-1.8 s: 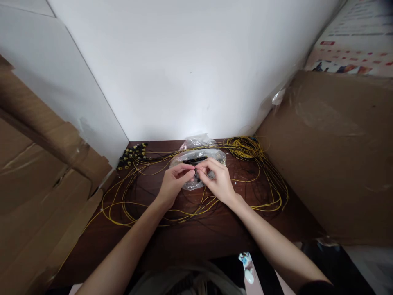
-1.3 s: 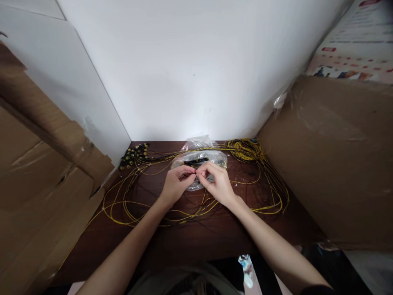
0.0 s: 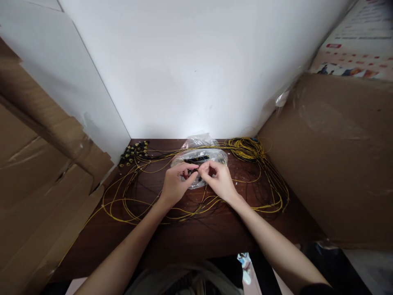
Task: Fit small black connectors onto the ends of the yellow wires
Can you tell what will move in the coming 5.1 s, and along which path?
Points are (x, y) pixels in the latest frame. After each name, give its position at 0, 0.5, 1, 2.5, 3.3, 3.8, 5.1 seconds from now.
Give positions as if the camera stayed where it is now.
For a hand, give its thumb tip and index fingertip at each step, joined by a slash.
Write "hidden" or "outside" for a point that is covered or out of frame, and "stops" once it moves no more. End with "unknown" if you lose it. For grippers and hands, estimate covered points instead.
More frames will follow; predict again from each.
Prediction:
left hand: (197, 173)/(199, 168) (198, 174)/(203, 170) (197, 175)/(205, 170) (197, 170)/(197, 174) (194, 169)/(197, 168) (193, 170)/(196, 169) (194, 170)/(194, 174)

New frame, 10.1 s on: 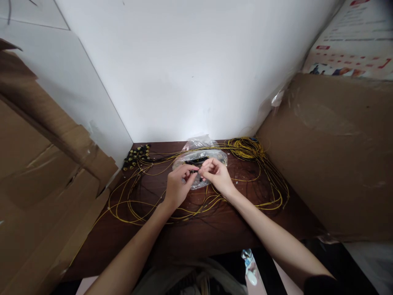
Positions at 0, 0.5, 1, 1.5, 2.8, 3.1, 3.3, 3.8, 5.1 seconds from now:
right hand: (198, 172)/(204, 167) (198, 174)/(208, 172) (198, 175)/(210, 174) (198, 170)/(197, 170) (201, 172)/(203, 170) (200, 171)/(201, 174) (200, 172)/(202, 176) (202, 174)/(203, 178) (200, 169)/(200, 172)

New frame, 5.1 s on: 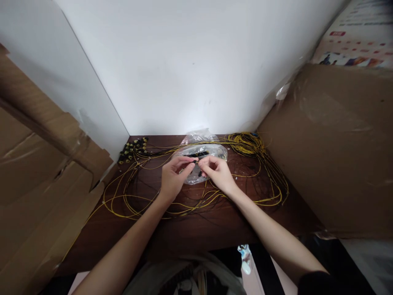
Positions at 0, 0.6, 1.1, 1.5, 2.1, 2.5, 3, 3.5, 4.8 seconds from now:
right hand: (198, 163)/(199, 167) (200, 165)/(198, 167) (201, 165)/(200, 169) (201, 165)/(199, 169) (200, 165)/(198, 168) (197, 168)/(195, 168) (196, 171)/(193, 172) (196, 171)/(194, 173) (198, 166)/(197, 168)

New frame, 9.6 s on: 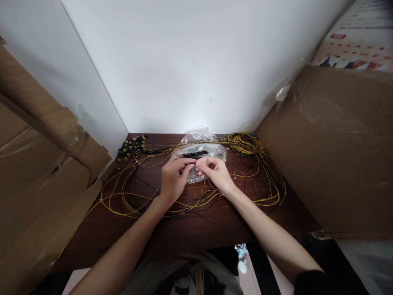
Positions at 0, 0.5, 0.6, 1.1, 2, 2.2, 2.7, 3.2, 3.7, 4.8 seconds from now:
thin yellow wire: (201, 166) (202, 167) (202, 167) (203, 168) (197, 169) (196, 168) (195, 169) (194, 171) (195, 169) (202, 169)
right hand: (196, 164)/(197, 166) (197, 165)/(203, 164) (197, 166)/(203, 165) (196, 167)/(203, 167) (191, 167)/(192, 170) (190, 169)/(191, 171) (189, 170)/(191, 172) (187, 174)/(190, 175) (190, 170)/(191, 171) (200, 166)/(199, 168)

